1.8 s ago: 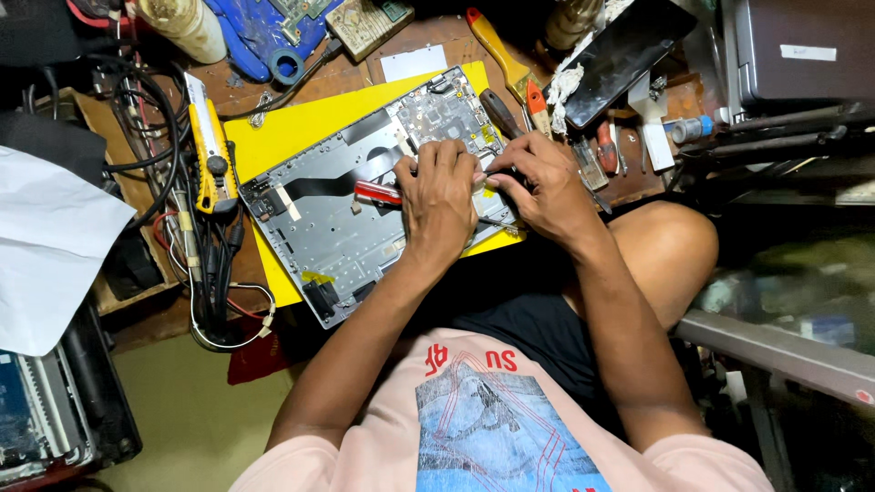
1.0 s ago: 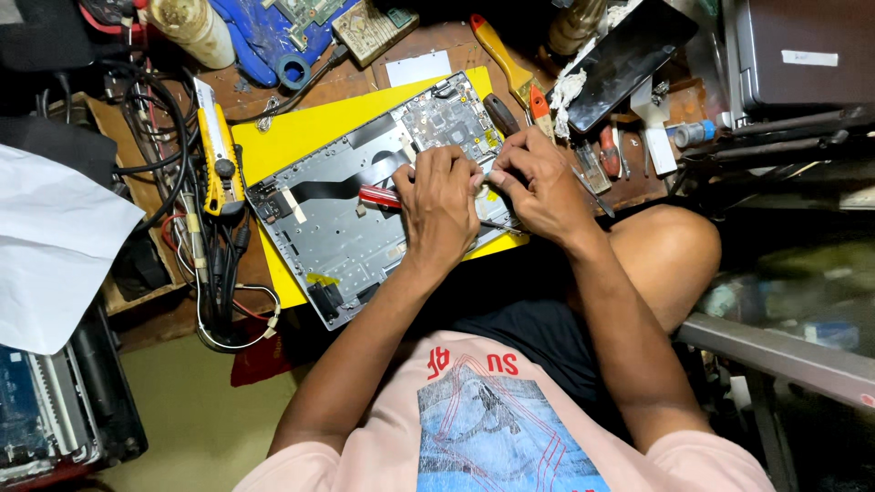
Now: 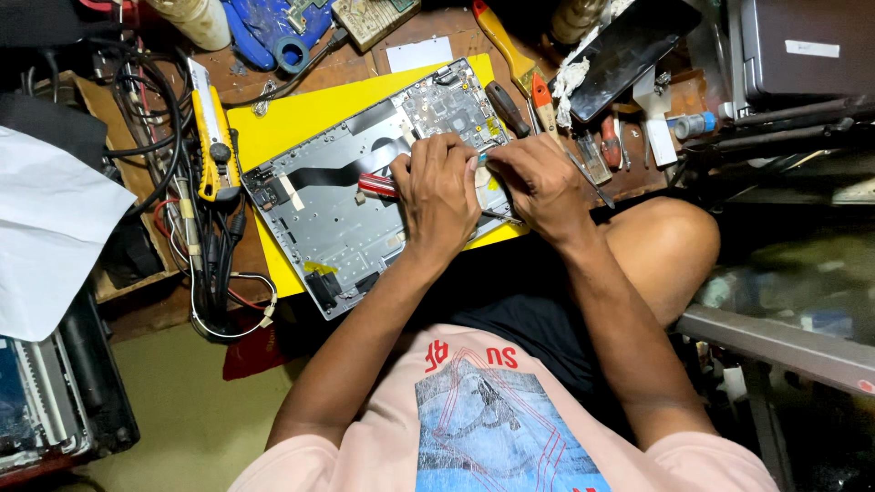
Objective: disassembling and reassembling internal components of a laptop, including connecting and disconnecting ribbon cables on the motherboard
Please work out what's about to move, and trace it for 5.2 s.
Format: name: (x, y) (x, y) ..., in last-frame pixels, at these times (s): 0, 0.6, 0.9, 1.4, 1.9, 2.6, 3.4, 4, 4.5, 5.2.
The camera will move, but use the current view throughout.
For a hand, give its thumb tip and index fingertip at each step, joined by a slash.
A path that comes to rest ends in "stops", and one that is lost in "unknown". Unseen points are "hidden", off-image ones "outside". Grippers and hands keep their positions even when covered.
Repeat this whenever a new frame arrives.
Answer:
left hand: (470, 156)/(473, 159) (465, 157)/(470, 153) (472, 173)/(480, 167) (472, 176)/(478, 167) (472, 177)/(477, 166) (474, 156)/(476, 153) stops
right hand: (491, 161)/(490, 156) (494, 162)/(488, 159) (496, 158)/(488, 157) (491, 153)/(491, 154) (490, 147)/(495, 147) (492, 141)/(495, 142) (488, 144)/(490, 144) (493, 137)/(490, 140) (492, 145)/(490, 144) (493, 149)/(487, 156)

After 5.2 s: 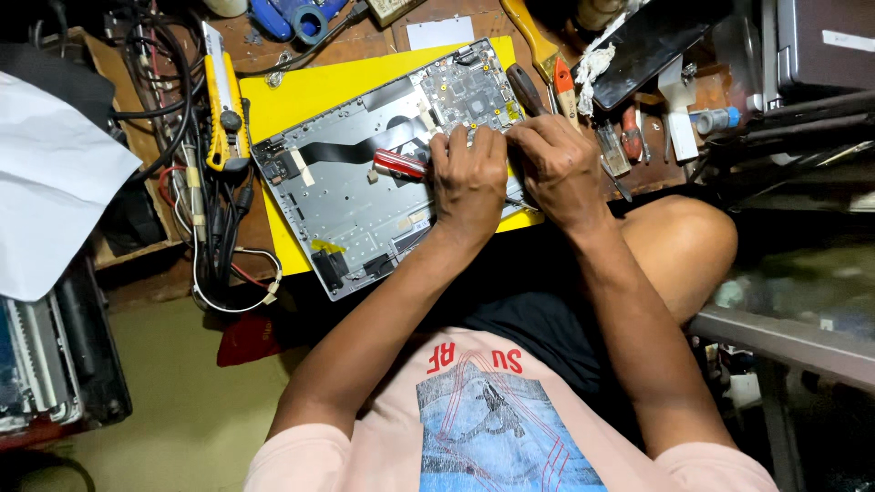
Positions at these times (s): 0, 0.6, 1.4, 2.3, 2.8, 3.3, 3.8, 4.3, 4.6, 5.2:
red-handled screwdriver: (416, 169) (448, 185) (480, 113) (624, 70) (602, 68) (602, 61) outside outside outside (514, 50)
metal shield plate: hidden hidden hidden hidden hidden outside outside outside outside (437, 79)
left hand: (493, 136)/(496, 142) (436, 168)/(437, 144) (361, 161)/(358, 126) (461, 188)/(401, 138) (522, 144)/(476, 87) (507, 71)/(495, 58) outside outside (419, 27)/(480, 1) (454, 198)/(456, 125)
right hand: (513, 133)/(506, 140) (507, 173)/(511, 165) (535, 160)/(539, 161) (615, 133)/(596, 137) (601, 133)/(584, 138) (599, 130)/(580, 134) outside (606, 9)/(585, 12) (550, 36)/(547, 37) (473, 131)/(483, 121)

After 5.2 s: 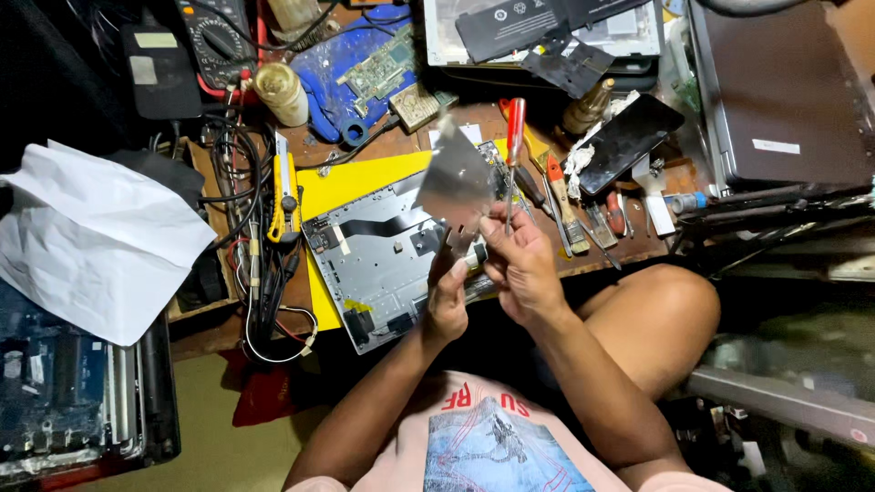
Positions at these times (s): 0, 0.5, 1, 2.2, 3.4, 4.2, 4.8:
red-handled screwdriver: (513, 159) (527, 130) (522, 130) (551, 133) (547, 135) (536, 129) (534, 132)
metal shield plate: (455, 180) (454, 199) (445, 193) (451, 190) (455, 192) (455, 177) (458, 189)
left hand: (468, 268)/(469, 212) (436, 238)/(380, 181) (435, 229)/(386, 186) (432, 225)/(389, 182) (437, 224)/(397, 183) (446, 203)/(404, 157) (441, 221)/(406, 177)
right hand: (483, 217)/(490, 209) (511, 188)/(515, 177) (514, 180)/(512, 171) (536, 184)/(533, 177) (533, 183)/(532, 176) (523, 186)/(522, 176) (523, 186)/(520, 178)

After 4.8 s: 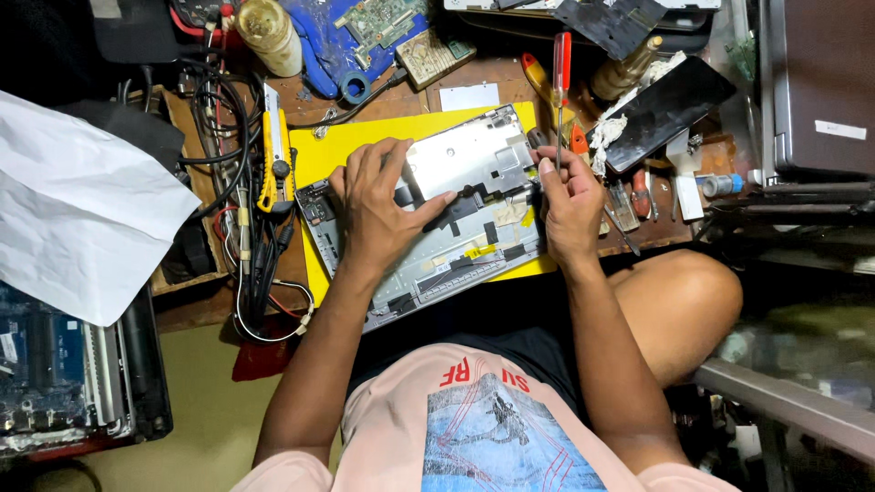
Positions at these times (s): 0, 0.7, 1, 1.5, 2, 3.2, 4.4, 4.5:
red-handled screwdriver: (561, 96) (545, 99) (539, 101) (539, 102) (611, 104) (561, 99) (552, 99) (552, 100)
left hand: (449, 196)/(411, 143) (445, 206)/(404, 157) (442, 204)/(404, 157) (443, 203)/(407, 154) (524, 229)/(501, 171) (523, 227)/(496, 171) (521, 221)/(492, 165) (521, 221)/(491, 165)
right hand: (543, 159)/(540, 149) (533, 165)/(531, 150) (529, 169)/(528, 153) (530, 170)/(528, 156) (587, 166)/(572, 157) (557, 163)/(544, 157) (553, 163)/(535, 160) (554, 163)/(537, 160)

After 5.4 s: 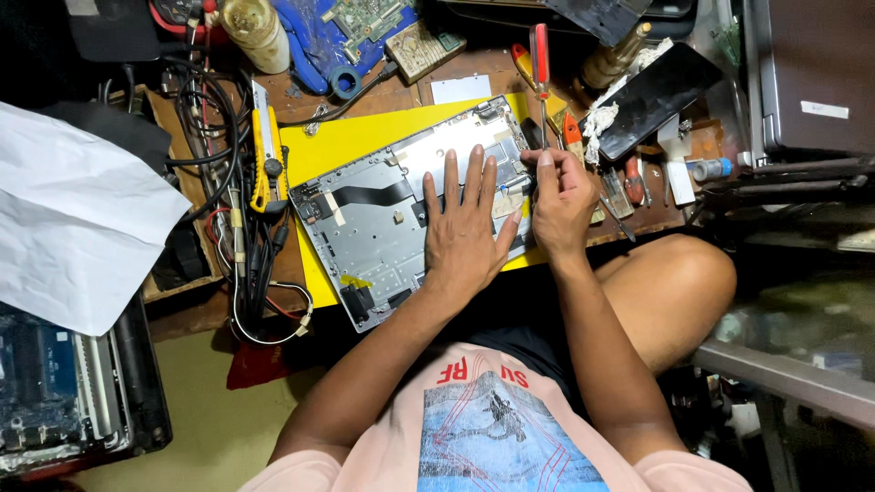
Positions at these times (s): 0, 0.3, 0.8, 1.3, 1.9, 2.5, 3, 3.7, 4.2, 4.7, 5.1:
red-handled screwdriver: (541, 90) (541, 90) (659, 124) (621, 163) (614, 160) (632, 168) (650, 181) (623, 141) (579, 137) (571, 99) (575, 100)
left hand: (521, 214)/(492, 159) (521, 215)/(493, 159) (508, 201)/(488, 157) (504, 197)/(499, 169) (486, 188)/(491, 175) (478, 175)/(482, 170) (496, 180)/(496, 180) (508, 204)/(497, 166) (513, 200)/(499, 158) (521, 150)/(537, 155) (517, 153)/(518, 134)
right hand: (549, 149)/(533, 149) (547, 151)/(532, 153) (581, 159)/(570, 153) (548, 170)/(551, 167) (543, 172)/(547, 173) (561, 171)/(563, 170) (562, 176)/(568, 175) (554, 152)/(556, 147) (525, 149)/(543, 153) (534, 161)/(547, 158) (559, 94)/(608, 42)

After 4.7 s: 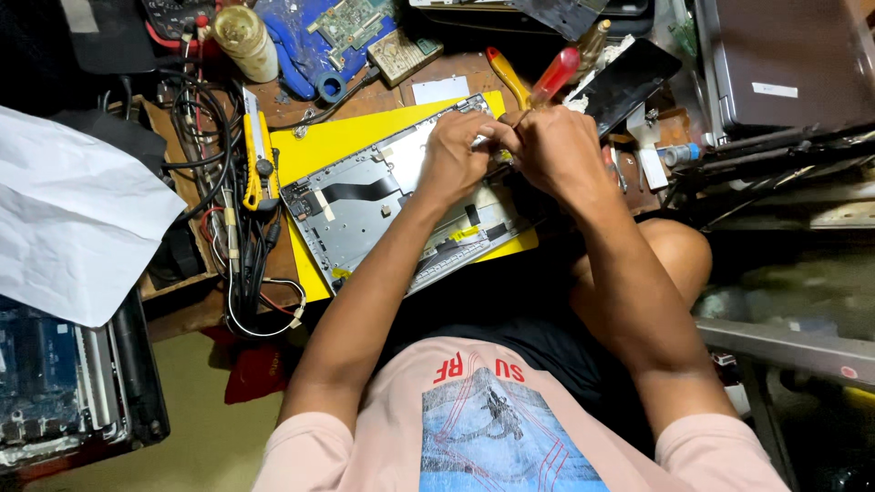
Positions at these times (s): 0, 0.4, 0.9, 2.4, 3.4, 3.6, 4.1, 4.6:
red-handled screwdriver: (541, 93) (536, 81) (538, 69) (553, 83) (562, 104) (568, 105) (566, 108) (573, 112)
left hand: (499, 143)/(513, 146) (496, 147)/(495, 129) (488, 175)/(456, 130) (488, 176)/(456, 132) (456, 171)/(444, 152) (457, 170)/(450, 158) (458, 167)/(452, 158) (452, 170)/(453, 166)
right hand: (511, 153)/(523, 149) (523, 79)/(559, 26) (526, 55)/(554, 32) (521, 84)/(580, 54) (508, 125)/(513, 121) (521, 116)/(525, 116) (514, 121)/(519, 120) (514, 126)/(519, 123)

